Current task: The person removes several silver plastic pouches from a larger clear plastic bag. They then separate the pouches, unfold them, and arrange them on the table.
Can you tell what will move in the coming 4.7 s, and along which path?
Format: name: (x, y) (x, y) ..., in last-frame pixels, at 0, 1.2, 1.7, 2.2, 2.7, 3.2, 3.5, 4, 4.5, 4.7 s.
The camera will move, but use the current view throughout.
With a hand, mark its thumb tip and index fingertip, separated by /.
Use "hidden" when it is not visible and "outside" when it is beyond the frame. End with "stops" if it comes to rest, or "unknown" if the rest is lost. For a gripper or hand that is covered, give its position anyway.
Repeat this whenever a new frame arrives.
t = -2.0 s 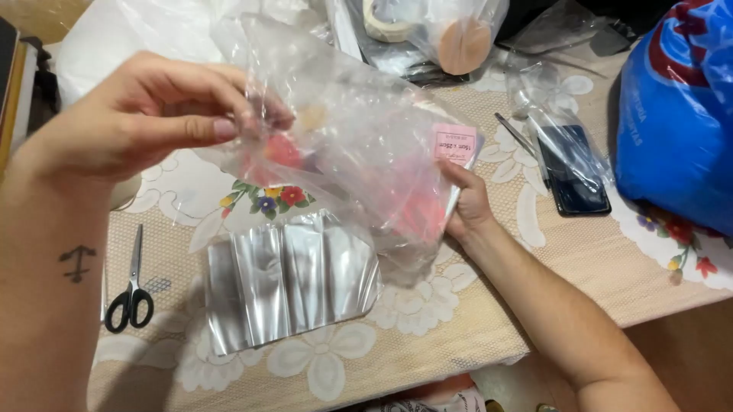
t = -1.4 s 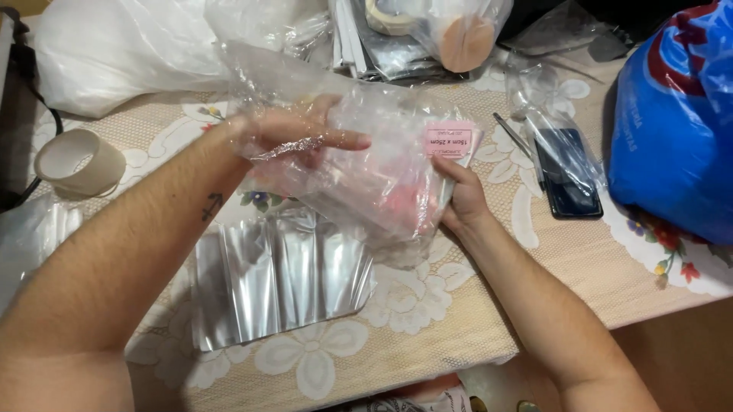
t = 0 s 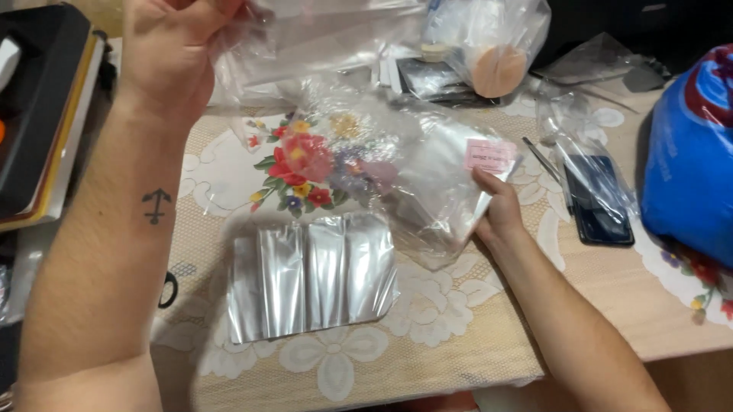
large clear plastic bag with pink label: (418, 172) (424, 188) stops
single clear plastic pouch: (315, 46) (505, 115) (488, 118) (475, 135) (402, 182) (298, 255) (291, 230) (292, 250) (308, 246) (321, 253)
crumpled clear plastic wrapper: hidden (501, 77) (520, 84) (605, 143) (601, 183) stops
thick stack of silver pouches: (441, 183) (427, 195) stops
left hand: outside (470, 77)/(481, 84) (503, 32)/(506, 34) (591, 64)/(567, 17) (399, 182)/(427, 169) (162, 328)/(266, 253) (237, 265)/(250, 262) (204, 287)/(217, 291) (204, 274)/(212, 271) (221, 281)/(225, 281)
right hand: (472, 172)/(471, 160) (605, 161)/(553, 135) (528, 155)/(532, 149) (510, 159)/(514, 152) (452, 240)/(435, 225) (327, 312)/(324, 318) (343, 295)/(337, 278) (313, 292)/(279, 274) (360, 247)/(372, 253) (376, 242)/(387, 252)

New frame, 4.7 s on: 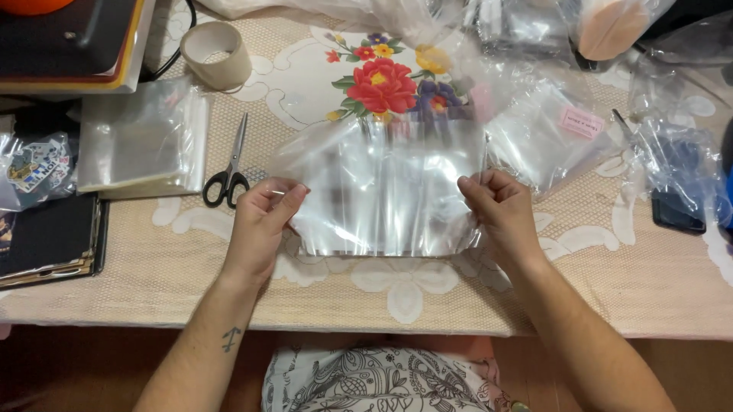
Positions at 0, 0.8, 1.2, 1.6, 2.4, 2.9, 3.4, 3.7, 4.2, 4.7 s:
large clear plastic bag with pink label: (541, 128) (541, 128) (541, 128) (541, 128) (515, 117) (517, 120) (525, 108) (524, 106) (517, 103) (529, 105)
single clear plastic pouch: (384, 185) (383, 200) (382, 204) stops
thick stack of silver pouches: (544, 135) (544, 135) (544, 135) (544, 135) (518, 137) (508, 141) (517, 133) (515, 127) (517, 123) (532, 131)
left hand: (300, 189)/(301, 190) (310, 194)/(306, 191) (321, 193)/(290, 160) (441, 105)/(418, 76) (518, 94)/(512, 92) (520, 95)/(546, 51) (538, 92)/(546, 71) (543, 54)/(531, 76) (541, 77)/(540, 65) (533, 84)/(531, 60)
right hand: (461, 179)/(467, 192) (457, 198)/(471, 178) (447, 207)/(471, 184) (558, 116)/(590, 105) (575, 126)/(611, 126) (573, 129)/(607, 119) (576, 130)/(604, 118) (585, 128)/(608, 120) (580, 117)/(583, 114) (569, 117)/(579, 113)

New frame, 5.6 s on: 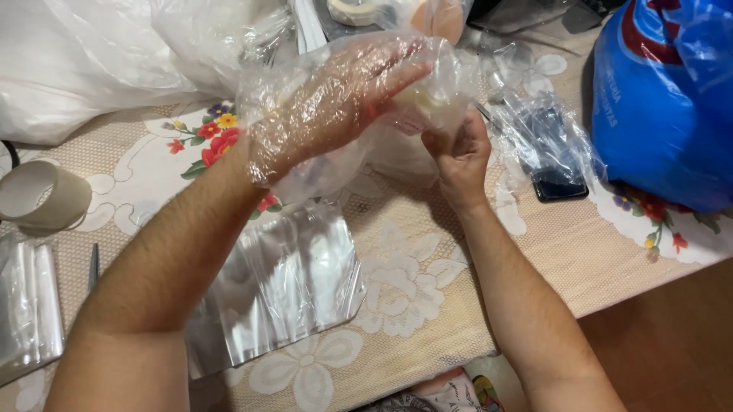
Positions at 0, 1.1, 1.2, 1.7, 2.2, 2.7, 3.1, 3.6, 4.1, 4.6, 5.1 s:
large clear plastic bag with pink label: (361, 109) (357, 128) (352, 128) (349, 142) (403, 126) (477, 96) (413, 124) stops
thick stack of silver pouches: (412, 103) (400, 134) (395, 134) (388, 150) (287, 121) (168, 123) (175, 240) (212, 265) (227, 240) (206, 239) (147, 284)
left hand: (394, 100)/(427, 62) (382, 145)/(386, 116) (379, 145)/(383, 117) (375, 142)/(378, 122) (253, 103)/(250, 84) (135, 121)/(131, 110) (154, 229)/(142, 211) (171, 280)/(167, 259) (216, 357)/(233, 265) (142, 246)/(200, 211) (186, 255)/(205, 234)
right hand: (423, 133)/(440, 120) (402, 143)/(429, 118) (395, 150)/(427, 117) (433, 115)/(437, 110) (468, 112)/(465, 111) (546, 125)/(575, 98) (332, 185)/(322, 170) (225, 310)/(238, 306) (294, 224)/(280, 229) (272, 219)/(281, 200) (121, 244)/(188, 216)

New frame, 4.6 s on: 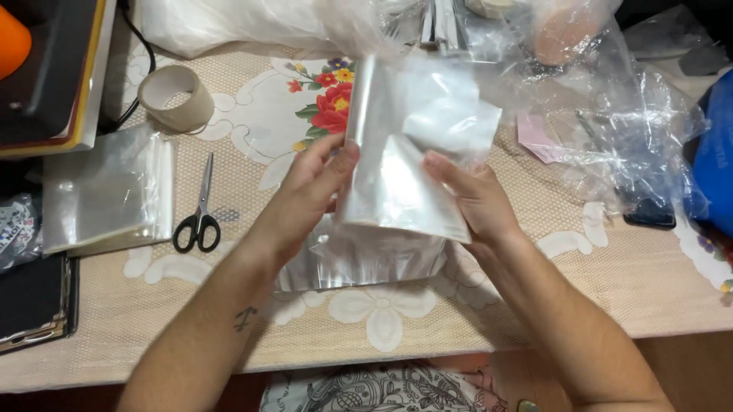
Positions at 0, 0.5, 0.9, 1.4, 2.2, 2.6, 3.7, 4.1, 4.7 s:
thick stack of silver pouches: (412, 151) (348, 179) (334, 177) (361, 173) (406, 208) (409, 200) (414, 183) (413, 185) (433, 185)
left hand: (353, 144)/(360, 139) (331, 175)/(339, 164) (313, 183)/(325, 174) (307, 183)/(317, 173) (380, 292)/(354, 222) (372, 251)/(358, 227) (378, 245)/(378, 219) (378, 248)/(375, 223) (362, 246)/(370, 230)
right hand: (424, 161)/(420, 150) (337, 138)/(345, 141) (386, 114)/(340, 155) (389, 183)/(388, 173) (419, 222)/(424, 206) (432, 201)/(427, 204) (443, 190)/(433, 198) (439, 192)/(432, 201) (445, 192)/(443, 197)

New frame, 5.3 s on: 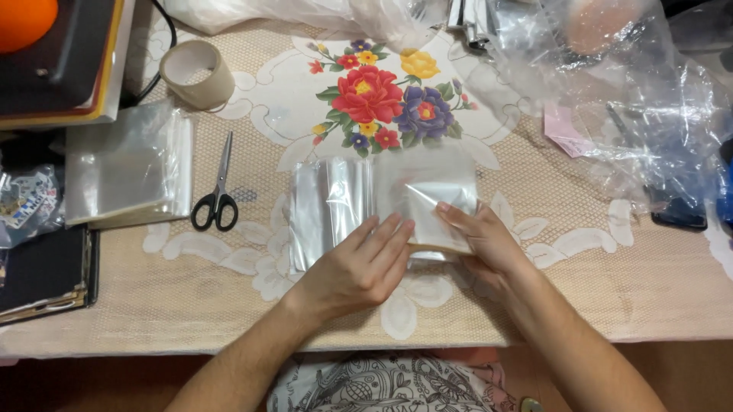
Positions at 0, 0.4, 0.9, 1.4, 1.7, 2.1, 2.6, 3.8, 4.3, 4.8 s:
thick stack of silver pouches: (424, 200) (422, 202) (420, 200) (406, 194) (404, 196) (417, 200) (394, 195) (380, 210) stops
thin folded bundle of silver pouches: hidden hidden hidden hidden hidden hidden hidden (367, 209) (352, 205) (379, 176)
left hand: (401, 255)/(407, 241) (404, 267)/(410, 254) (429, 231)/(407, 216) (434, 173)/(404, 186) (426, 178)/(416, 187) (408, 190)/(396, 196) (346, 180)/(352, 176) (319, 208)/(282, 167) (341, 166)/(336, 136) (330, 150)/(360, 153)
right hand: (432, 206)/(433, 200) (432, 217)/(434, 211) (433, 211)/(428, 209) (390, 225)/(422, 189) (397, 221)/(429, 185) (423, 192)/(429, 179) (445, 216)/(447, 178) (349, 202)/(357, 200) (392, 201)/(393, 192) (423, 174)/(411, 168)

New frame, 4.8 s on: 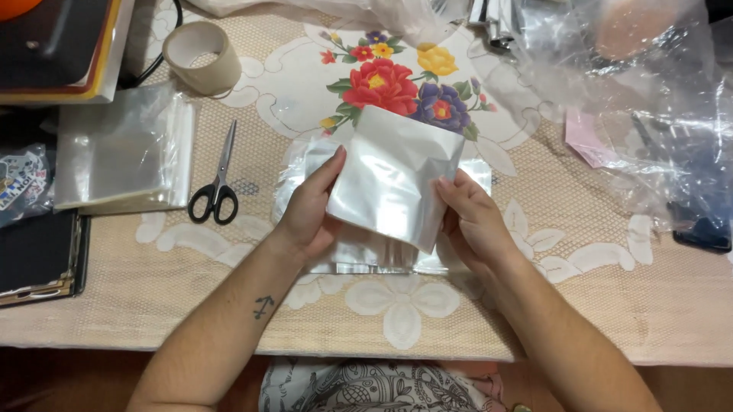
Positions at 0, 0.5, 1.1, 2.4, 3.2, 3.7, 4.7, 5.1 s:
thin folded bundle of silver pouches: (394, 177) (399, 191) (411, 208) (428, 206) (423, 185) (407, 183) (397, 200) (384, 200)
left hand: (344, 148)/(375, 152) (372, 177)/(388, 180) (399, 197)/(414, 211) (370, 201)/(370, 202) (343, 163)/(334, 145) (344, 165)/(335, 143) (326, 191)/(316, 174) (328, 194)/(310, 162)
right hand: (441, 178)/(428, 170) (428, 188)/(399, 189) (456, 175)/(372, 212) (478, 203)/(434, 213) (495, 159)/(450, 158) (494, 155)/(459, 148) (466, 181)/(499, 127) (388, 166)/(410, 151)

